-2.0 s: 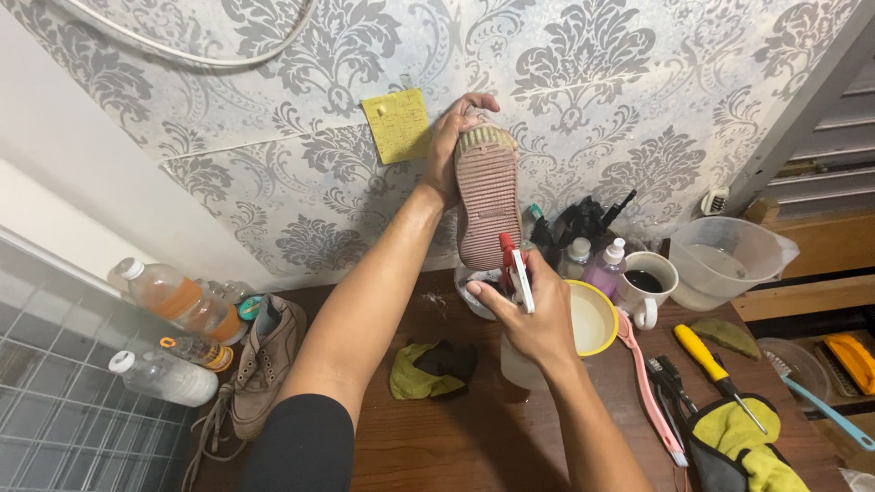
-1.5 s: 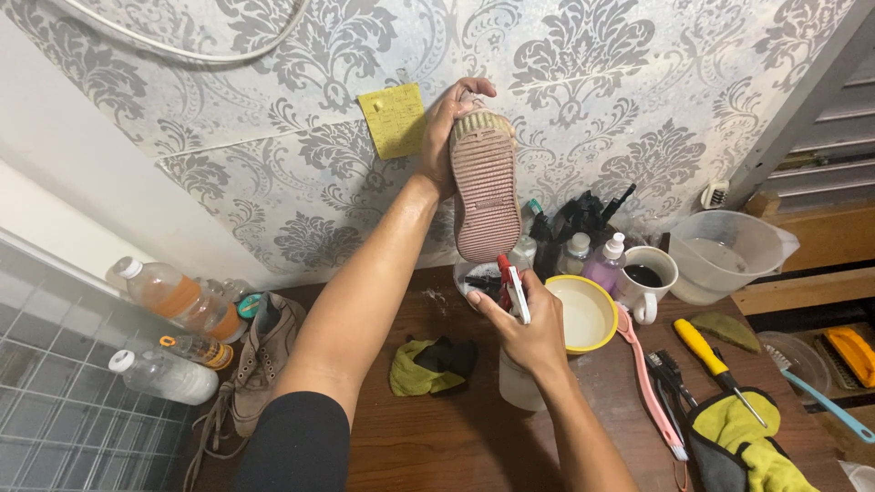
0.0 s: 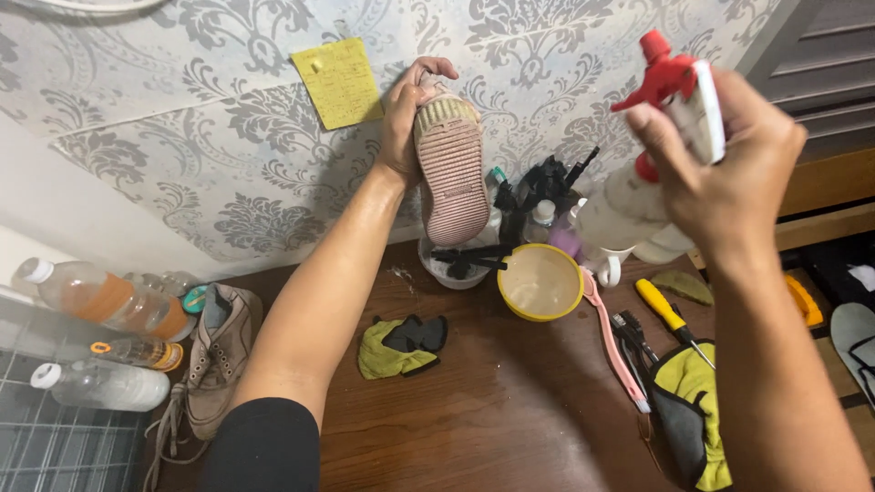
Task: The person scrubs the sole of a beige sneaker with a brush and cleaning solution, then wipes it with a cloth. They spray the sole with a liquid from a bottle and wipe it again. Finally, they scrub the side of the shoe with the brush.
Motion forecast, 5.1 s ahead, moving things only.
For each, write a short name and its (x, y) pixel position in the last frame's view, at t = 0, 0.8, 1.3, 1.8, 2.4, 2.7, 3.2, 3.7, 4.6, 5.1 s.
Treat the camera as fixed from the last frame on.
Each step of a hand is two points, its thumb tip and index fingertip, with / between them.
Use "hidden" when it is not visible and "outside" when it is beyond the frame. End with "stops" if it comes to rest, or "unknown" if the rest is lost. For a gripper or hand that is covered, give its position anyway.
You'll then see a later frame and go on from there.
beige sneaker with ribbed sole: (453, 171) (450, 174) (446, 172) (442, 172) (431, 166) (420, 156) (381, 171) (318, 287) (343, 400) (355, 418)
spray bottle with red trigger: (640, 191) (585, 315) (581, 319) (589, 330) stops
small green and grey cloth: (402, 346) (402, 346) (402, 346) (402, 346) (381, 345) (419, 318) (413, 264) (384, 328) (367, 318) (318, 356)
left hand: (428, 88)/(450, 78) (427, 94)/(447, 84) (422, 94)/(442, 86) (418, 92)/(438, 83) (399, 83)/(407, 95) (372, 75)/(395, 104) (324, 96)/(355, 84) (268, 224)/(284, 210) (305, 320)/(323, 311) (298, 330)/(316, 315)
right hand: (627, 106)/(647, 105) (580, 279)/(592, 255) (570, 289)/(601, 251) (574, 295)/(603, 279) (394, 334)/(393, 334) (438, 307)/(412, 295) (441, 248)/(432, 235) (351, 343)/(367, 324) (355, 328)/(358, 311) (323, 353)/(326, 343)

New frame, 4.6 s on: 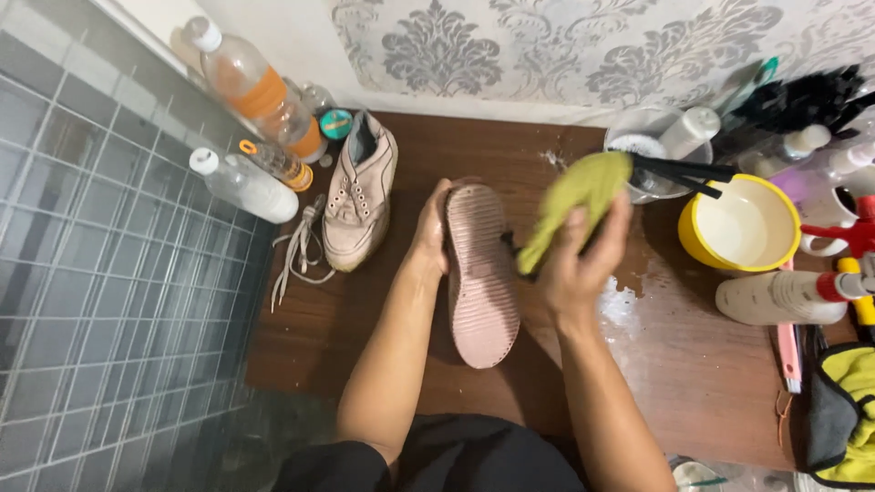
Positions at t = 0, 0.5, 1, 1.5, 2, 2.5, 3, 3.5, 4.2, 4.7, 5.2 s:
beige sneaker with ribbed sole: (481, 276) (484, 295) (478, 256) (470, 240) (470, 258) (466, 278) (400, 245) (345, 251) (380, 266) (417, 262) (435, 276)
small green and grey cloth: (571, 205) (475, 226) (535, 213) (478, 284) (529, 251) (457, 217) (472, 316) (453, 292) (486, 207) (537, 153) (572, 198)
left hand: (463, 182)/(480, 178) (448, 190)/(463, 179) (442, 182)/(460, 173) (437, 181)/(460, 173) (427, 182)/(451, 174) (433, 183)/(458, 175) (352, 169)/(364, 152) (289, 181)/(301, 159) (329, 192)/(354, 169) (383, 181)/(401, 156) (387, 186)/(433, 173)
right hand: (565, 213)/(570, 195) (488, 225)/(490, 215) (534, 222)/(534, 208) (493, 295)/(495, 285) (524, 267)/(524, 269) (471, 228)/(467, 215) (457, 302)/(453, 303) (461, 298)/(456, 275) (453, 217)/(446, 180) (489, 174)/(491, 133) (533, 203)/(551, 165)

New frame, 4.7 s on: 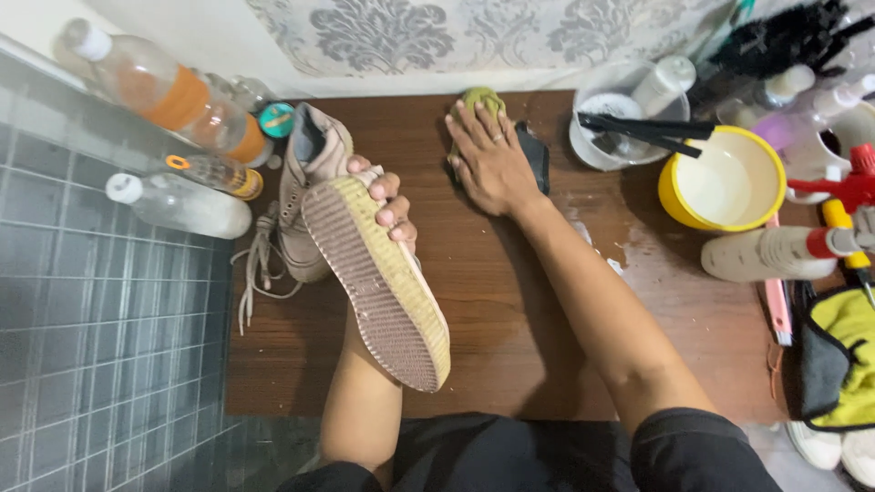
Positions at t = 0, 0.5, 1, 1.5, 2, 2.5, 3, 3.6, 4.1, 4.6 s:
beige sneaker with ribbed sole: (379, 280) (405, 285) (464, 268) (460, 263) (467, 280) (453, 280) (453, 278) (448, 266) (452, 305) (458, 299)
small green and grey cloth: (500, 134) (543, 180) (596, 239) (601, 245) stops
slim black brush: (659, 141) (659, 141) (659, 141) (659, 141) (617, 131) (639, 99) (642, 99) (568, 174) (520, 264) (543, 241)
left hand: (328, 194)/(342, 164) (338, 194)/(387, 174) (444, 176)/(454, 168) (484, 173)/(467, 152) (470, 222)/(403, 172) (462, 226)/(418, 177) (447, 228)/(436, 228) (459, 226)/(459, 224) (475, 263)/(473, 258) (478, 258)/(478, 256)
right hand: (452, 162)/(449, 116) (503, 188)/(518, 144) (550, 268)/(561, 213) (522, 275)/(540, 221) (634, 137)/(624, 122) (661, 109)/(662, 109) (673, 116)/(663, 104) (602, 189)/(588, 181) (501, 275)/(517, 269) (512, 264)/(524, 259)

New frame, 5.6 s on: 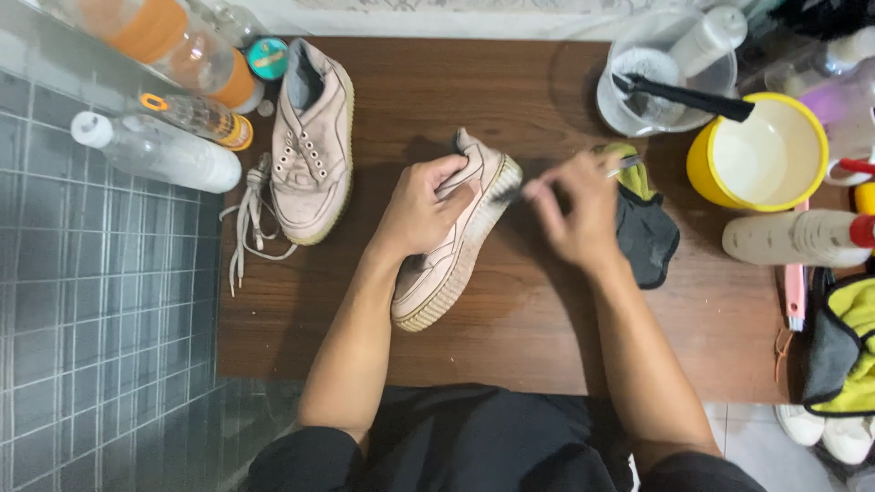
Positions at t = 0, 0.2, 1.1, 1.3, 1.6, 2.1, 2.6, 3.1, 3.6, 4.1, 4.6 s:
slim black brush: (554, 182) (530, 206) (525, 205) (519, 212) (520, 209) (546, 177) (569, 183) (538, 194) (521, 199) (513, 213) (531, 225)
right hand: (524, 192)/(538, 190) (511, 204)/(519, 205) (510, 209)/(520, 207) (500, 221)/(513, 217) (501, 218)/(512, 215) (504, 194)/(517, 194) (529, 197)/(540, 199) (508, 206)/(521, 204) (501, 205)/(509, 204) (497, 219)/(505, 217) (509, 230)/(521, 230)

